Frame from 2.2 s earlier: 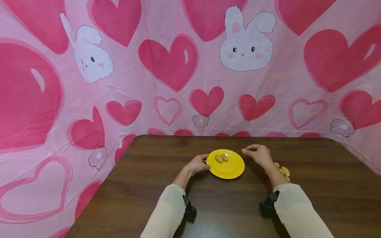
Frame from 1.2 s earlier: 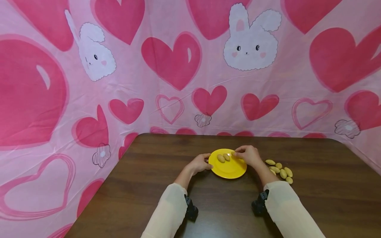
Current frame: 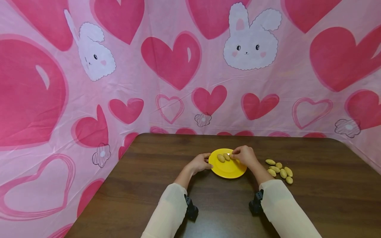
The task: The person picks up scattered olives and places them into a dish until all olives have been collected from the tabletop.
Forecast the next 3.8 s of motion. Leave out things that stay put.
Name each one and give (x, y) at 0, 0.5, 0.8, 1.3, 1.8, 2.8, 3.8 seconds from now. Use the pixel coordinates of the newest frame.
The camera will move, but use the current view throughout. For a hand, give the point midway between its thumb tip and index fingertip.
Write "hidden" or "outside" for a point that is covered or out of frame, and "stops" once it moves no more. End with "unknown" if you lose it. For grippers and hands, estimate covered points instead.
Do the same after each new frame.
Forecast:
right hand: (232, 157) (233, 156) (239, 155) (252, 151) (262, 153) (273, 161) (273, 162)

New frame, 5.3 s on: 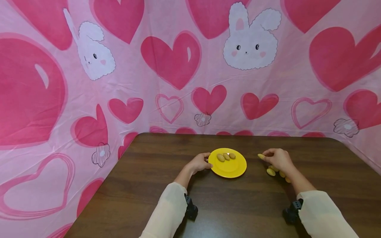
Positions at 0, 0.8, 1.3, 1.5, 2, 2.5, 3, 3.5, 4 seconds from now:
yellow-green olive: (262, 157) (254, 156) (248, 156) (243, 157) (236, 157) (229, 160) (224, 161) (220, 161) (220, 161)
right hand: (265, 158) (256, 158) (250, 158) (245, 158) (239, 158) (231, 161) (224, 162) (221, 162) (220, 162)

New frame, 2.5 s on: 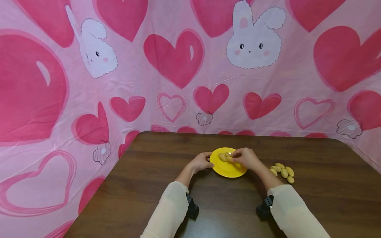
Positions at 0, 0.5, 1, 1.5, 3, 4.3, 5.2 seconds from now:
yellow-green olive: (230, 159) (225, 161) (222, 160) stops
right hand: (232, 160) (226, 162) (223, 162) (222, 162) (229, 161) (257, 164) (274, 171)

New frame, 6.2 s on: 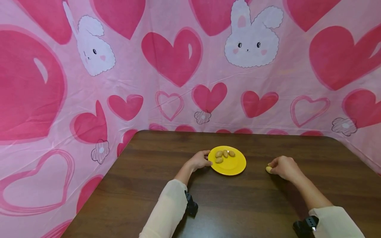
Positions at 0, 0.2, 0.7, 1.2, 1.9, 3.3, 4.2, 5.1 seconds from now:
yellow-green olive: (270, 169) (269, 170) (266, 168) (261, 165) (251, 162) (236, 159) (229, 158) (227, 157)
right hand: (272, 171) (272, 171) (269, 170) (263, 167) (254, 164) (238, 161) (230, 159) (229, 159)

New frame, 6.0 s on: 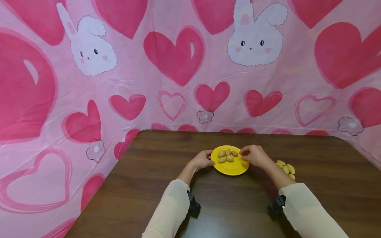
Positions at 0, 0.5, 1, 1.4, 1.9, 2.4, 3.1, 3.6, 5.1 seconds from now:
yellow-green olive: (291, 169) (291, 169) (291, 169) (291, 169) (291, 169) (291, 169) (291, 169) (292, 169) (288, 161)
right hand: (242, 158) (250, 159) (257, 160) (263, 161) (273, 161) (283, 163) (292, 167) (295, 169) (292, 162)

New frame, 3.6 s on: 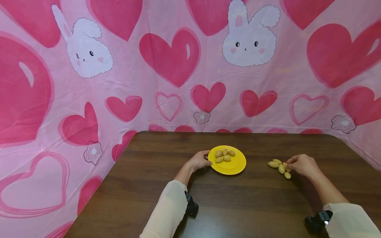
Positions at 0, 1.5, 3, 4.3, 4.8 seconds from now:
yellow-green olive: (287, 167) (284, 160) (262, 153) (247, 155) (242, 156)
right hand: (290, 168) (287, 161) (263, 154) (248, 156) (243, 157)

